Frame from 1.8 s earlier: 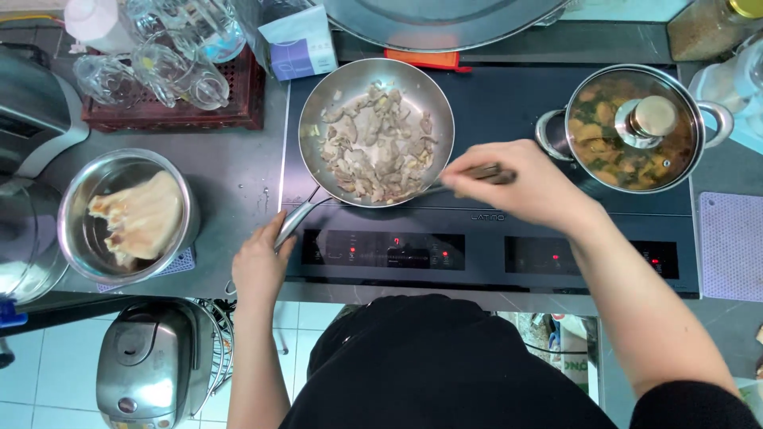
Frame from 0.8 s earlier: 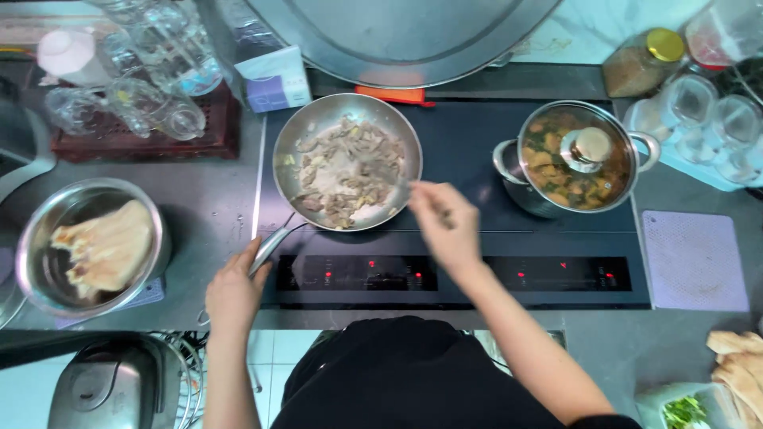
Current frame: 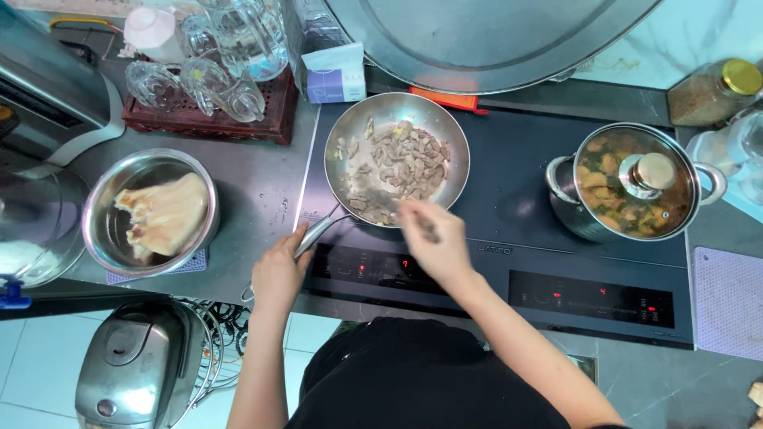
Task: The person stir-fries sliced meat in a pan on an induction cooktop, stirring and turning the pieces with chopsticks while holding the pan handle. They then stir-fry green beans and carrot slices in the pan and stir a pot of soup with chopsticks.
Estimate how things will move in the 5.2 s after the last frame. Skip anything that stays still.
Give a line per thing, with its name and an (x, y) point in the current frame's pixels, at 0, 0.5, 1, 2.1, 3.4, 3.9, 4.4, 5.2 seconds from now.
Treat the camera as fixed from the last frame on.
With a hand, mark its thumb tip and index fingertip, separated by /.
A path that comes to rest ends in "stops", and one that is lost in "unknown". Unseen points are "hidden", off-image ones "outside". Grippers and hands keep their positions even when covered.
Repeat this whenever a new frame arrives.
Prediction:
long metal chopsticks with wooden ends: (401, 212) (436, 202) (467, 175) (406, 223) (471, 192) (477, 198) (432, 220) (394, 193)
sliced meat pieces: (399, 167) (391, 171) (390, 173) (390, 167) (389, 164) (387, 167) (383, 166) (377, 157)
right hand: (397, 214)/(396, 209) (441, 212)/(439, 199) (472, 183)/(468, 171) (412, 231)/(409, 219) (475, 194)/(475, 182) (480, 196)/(474, 191) (436, 220)/(430, 213) (397, 204)/(394, 190)

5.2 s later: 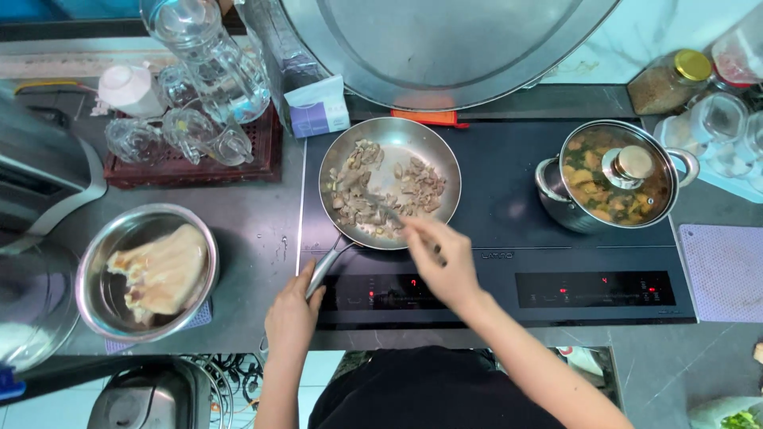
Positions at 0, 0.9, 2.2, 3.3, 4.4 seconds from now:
long metal chopsticks with wooden ends: (403, 224) (403, 228) (443, 227) (397, 265) (441, 207)
left hand: (321, 290)/(312, 260) (324, 302)/(314, 262) (319, 306)/(313, 269) stops
right hand: (408, 234)/(403, 221) (415, 233)/(411, 224) (445, 234)/(447, 221) (394, 281)/(387, 267) (443, 212)/(442, 199)

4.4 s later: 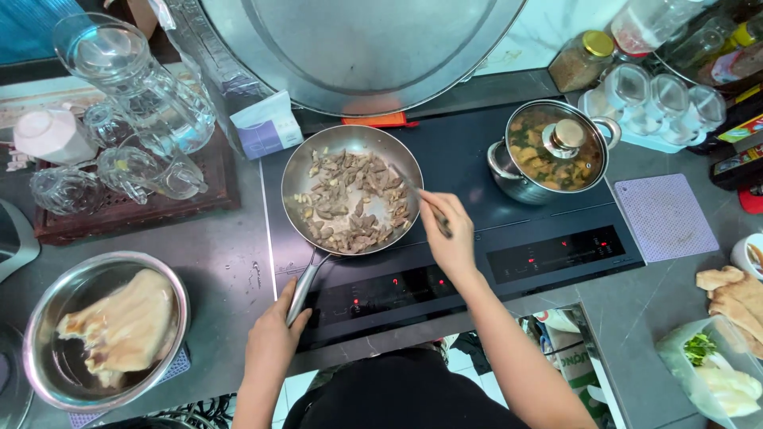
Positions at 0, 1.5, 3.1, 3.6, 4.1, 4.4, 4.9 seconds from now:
long metal chopsticks with wooden ends: (422, 198) (477, 283) outside outside (619, 287) (557, 250) (518, 228)
steel mesh colander: hidden hidden outside (534, 246) (374, 134) (383, 134) (409, 111)
sliced meat pieces: (354, 198) (413, 239) stops
cut green beans: hidden hidden outside (467, 269) (347, 136) (366, 163) (396, 187)
carrot slices: hidden hidden outside (459, 183) (366, 137) (392, 196) (409, 203)
left hand: (307, 312)/(293, 276) (340, 305)/(314, 260) outside (477, 327)/(459, 276) (302, 191)/(280, 138) (303, 178)/(295, 128) (316, 154)/(331, 107)
right hand: (425, 203)/(422, 190) (492, 289)/(482, 280) outside unknown

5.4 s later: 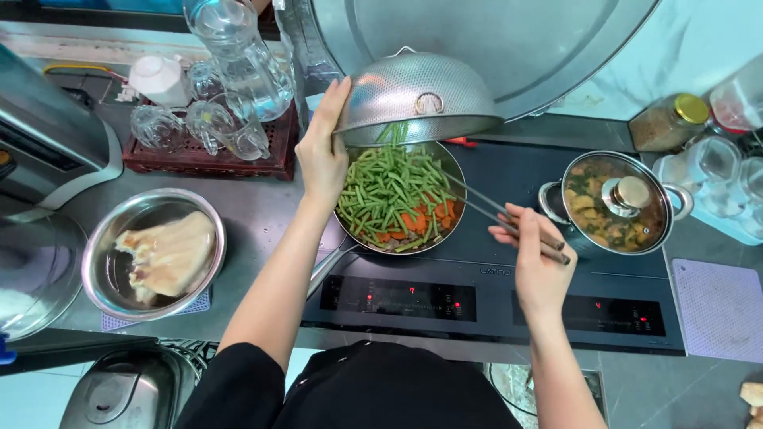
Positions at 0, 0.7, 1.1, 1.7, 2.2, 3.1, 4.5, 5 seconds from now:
long metal chopsticks with wooden ends: (501, 216) (486, 219) (544, 255) outside outside outside hidden hidden
steel mesh colander: (415, 105) (405, 98) (376, 91) (626, 416) outside hidden hidden hidden
left hand: (328, 128)/(341, 80) (318, 134)/(315, 90) (335, 181)/(312, 150) (487, 415)/(492, 362) outside unknown
right hand: (529, 211)/(509, 207) (515, 220)/(498, 214) (591, 295)/(570, 279) outside outside unknown

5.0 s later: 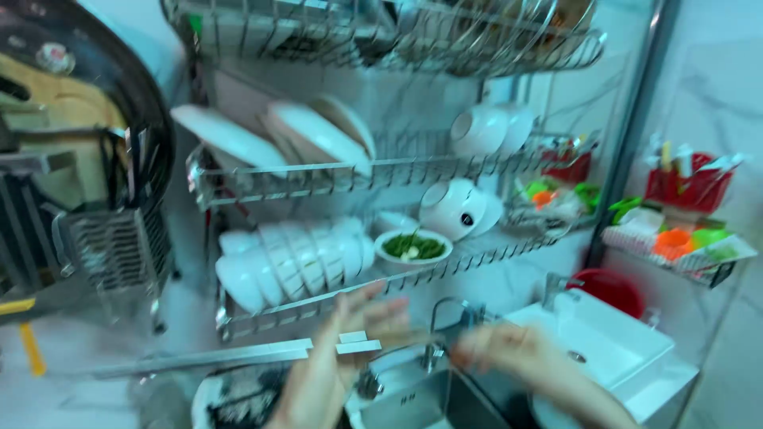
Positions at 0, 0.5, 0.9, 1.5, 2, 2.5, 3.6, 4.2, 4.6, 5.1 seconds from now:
long metal chopsticks with wooden ends: (280, 353) (247, 165) (283, 172) (6, 312) outside hidden hidden hidden hidden hidden
glass lid with teal knob: hidden (510, 96) (586, 87) (366, 271) (186, 423) outside hidden hidden hidden hidden
left hand: (340, 300)/(384, 287) (321, 157)/(352, 159) (336, 168)/(367, 173) (89, 258)/(158, 216) outside unknown
right hand: (486, 339)/(471, 354) (542, 81)/(541, 77) (611, 56)/(601, 68) unknown

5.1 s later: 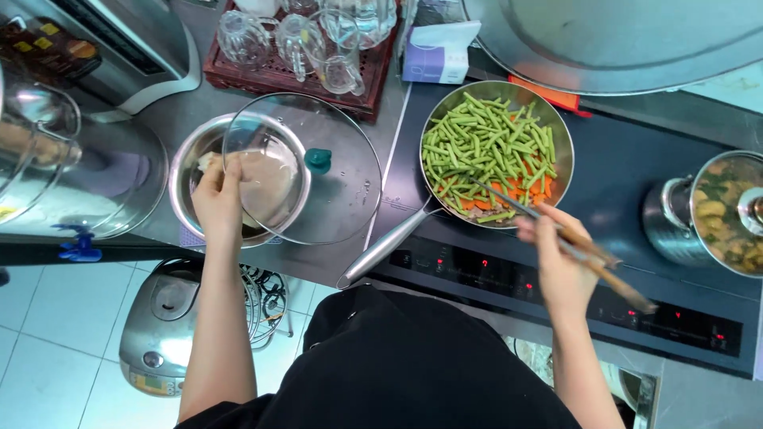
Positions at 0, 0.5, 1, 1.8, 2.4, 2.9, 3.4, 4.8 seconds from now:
long metal chopsticks with wooden ends: (560, 238) (546, 241) (524, 206) (554, 206) (544, 188) (590, 206) (563, 193) (560, 195)
cut green beans: (484, 143) (473, 150) (467, 145) (472, 143) (457, 152) (454, 151) (445, 151) (459, 148)
carrot slices: (517, 189) (505, 193) (480, 194) (493, 178) (477, 190) (499, 169) (489, 161) (494, 158)
left hand: (232, 163)/(242, 161) (297, 196)/(284, 174) (388, 242)/(395, 214) stops
right hand: (546, 218)/(541, 208) (535, 231)/(535, 230) (517, 205)/(523, 207) (554, 202)/(548, 199) (542, 179)/(540, 181) (597, 187)/(591, 202) (566, 180)/(560, 190) (556, 188)/(552, 192)

